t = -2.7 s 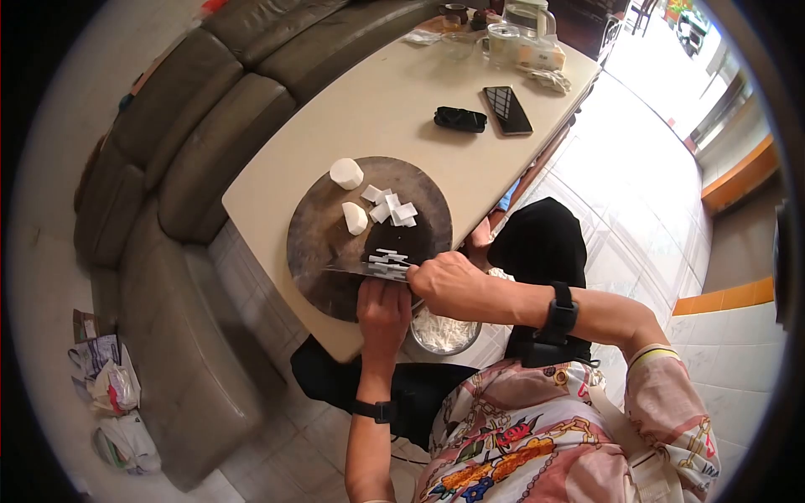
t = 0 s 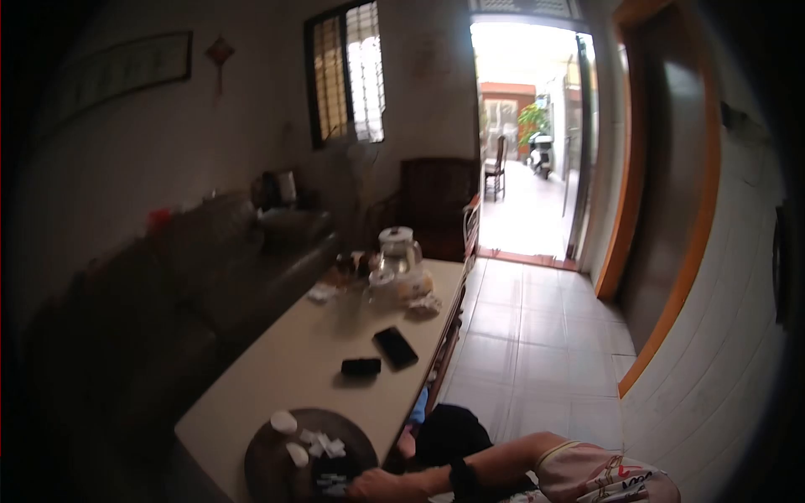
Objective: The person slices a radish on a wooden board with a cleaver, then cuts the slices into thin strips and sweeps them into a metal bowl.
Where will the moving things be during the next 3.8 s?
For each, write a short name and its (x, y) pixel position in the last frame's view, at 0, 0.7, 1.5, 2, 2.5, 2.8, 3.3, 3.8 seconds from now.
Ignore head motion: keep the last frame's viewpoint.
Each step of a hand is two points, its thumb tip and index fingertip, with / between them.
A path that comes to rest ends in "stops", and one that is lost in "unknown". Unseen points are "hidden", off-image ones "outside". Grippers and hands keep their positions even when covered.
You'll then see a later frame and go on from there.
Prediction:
steel cleaver with black handle: hidden (323, 483) (320, 489) (315, 494) (315, 499) (327, 500) stops

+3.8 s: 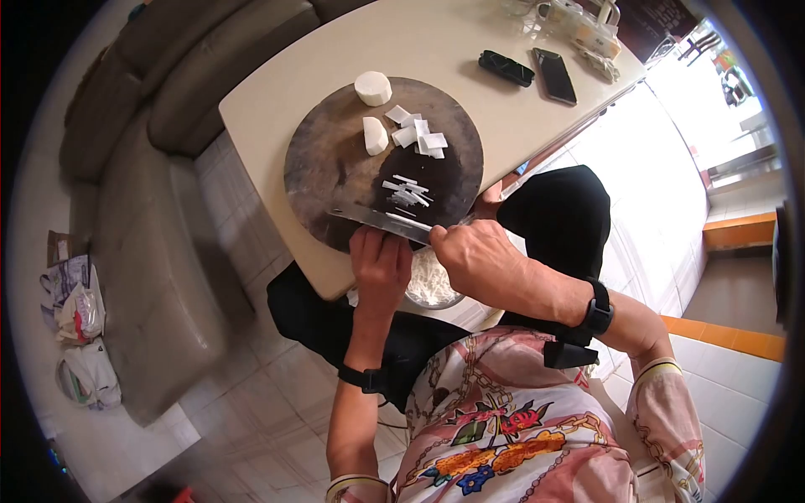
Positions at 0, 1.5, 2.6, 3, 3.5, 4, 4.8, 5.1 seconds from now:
steel cleaver with black handle: (386, 223) (378, 228) (359, 226) (370, 230) (364, 227) (385, 218) (366, 232) (352, 232)
left hand: (403, 239)/(399, 230) (403, 248)/(400, 233) (402, 250)/(398, 237) (401, 249)/(397, 238) (400, 251)/(397, 235) (387, 257)/(390, 239) (389, 263)/(391, 242) (390, 263)/(392, 241)
right hand: (450, 255)/(447, 245) (449, 261)/(440, 248) (426, 260)/(429, 253) (441, 258)/(437, 251) (432, 254)/(431, 245) (442, 247)/(446, 244) (438, 258)/(432, 249) (425, 259)/(420, 248)

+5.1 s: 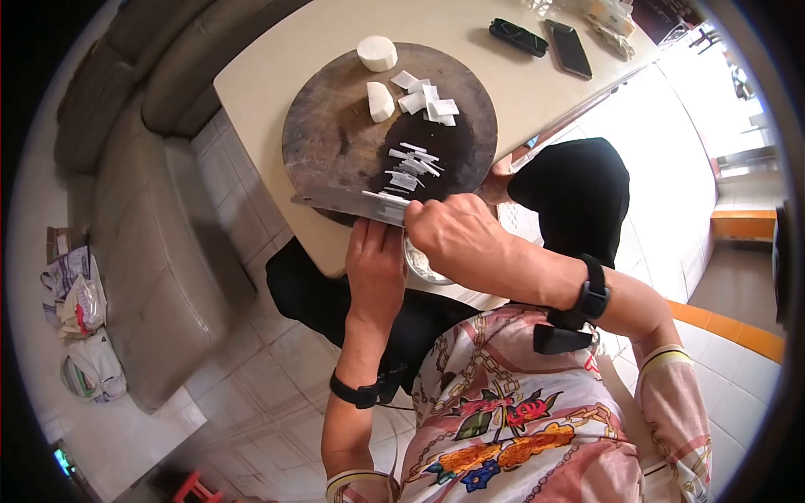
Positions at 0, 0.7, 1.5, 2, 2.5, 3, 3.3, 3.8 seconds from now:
steel cleaver with black handle: (356, 204) (372, 215) (357, 210) (358, 214) (360, 215) (363, 216) (374, 223) (379, 219)
right hand: (436, 233)/(430, 221) (447, 238)/(443, 227) (440, 241)/(434, 229) (442, 244)/(433, 232) (443, 245)/(437, 233) (446, 245)/(442, 236) (454, 247)/(448, 237) (457, 250)/(457, 242)

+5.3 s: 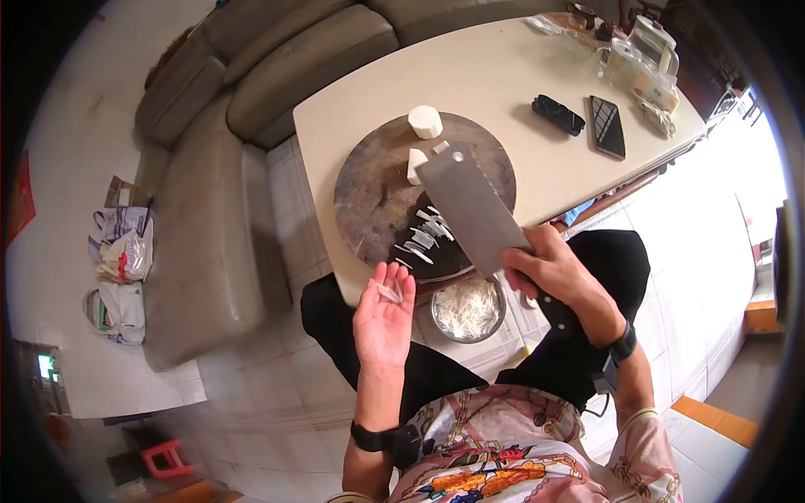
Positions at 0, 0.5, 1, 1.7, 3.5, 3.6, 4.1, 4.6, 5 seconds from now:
steel cleaver with black handle: (475, 211) (470, 219) (430, 305) (494, 307) (558, 263) (555, 263) (555, 259) (556, 250) (546, 251)
white radish slices cut into thin strips: (424, 235) (424, 235) (400, 295) (441, 298) (475, 302) stops
left hand: (368, 281)/(382, 264) (377, 286)/(386, 275) (376, 284)/(387, 277) (455, 291)/(448, 280) (454, 311)/(445, 302) (453, 311)/(445, 302) (472, 308)/(471, 302) (481, 201)/(470, 181) (470, 190)/(467, 172)
right hand: (507, 256)/(516, 280) (512, 266)/(524, 260) (490, 331)/(491, 326) (529, 343)/(539, 355) (574, 309)/(569, 322) (573, 309)/(567, 323) (570, 308)/(567, 318) (568, 303)/(567, 315) (560, 306)/(560, 321)

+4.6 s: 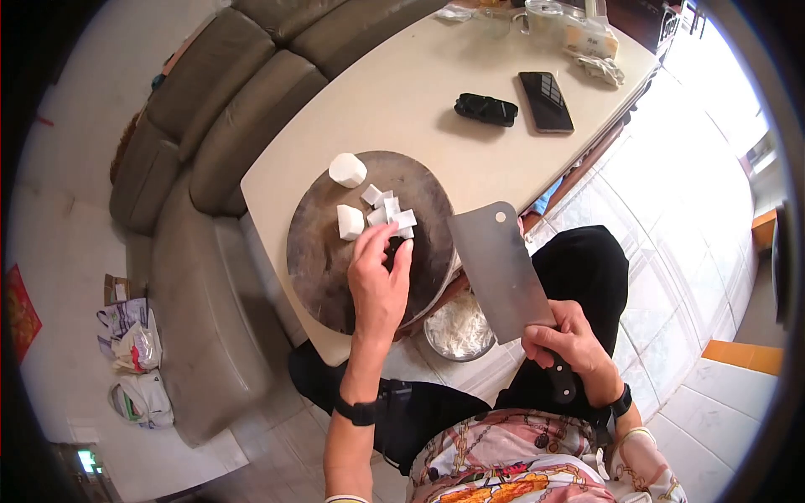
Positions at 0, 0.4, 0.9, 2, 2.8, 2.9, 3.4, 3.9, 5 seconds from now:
steel cleaver with black handle: (503, 274) (491, 280) (477, 286) (463, 291) (467, 287) (467, 287) (475, 286) stops
pile of square white radish slices: (390, 214) (389, 218) (377, 285) (376, 295) (373, 298) (374, 297) (386, 259) (380, 281) (386, 251)
left hand: (410, 246)/(395, 227) (404, 231)/(396, 213) (353, 299)/(340, 278) (363, 318)/(356, 304) (374, 315)/(358, 294) (383, 306)/(366, 283) (393, 265)/(375, 245) (387, 297)/(364, 275) (385, 269)/(377, 251)
right hand: (527, 330)/(531, 340) (519, 335)/(524, 349) (502, 342)/(510, 351) (491, 345)/(499, 356) (492, 342)/(502, 353) (493, 343)/(501, 352) (500, 343)/(505, 350) stops

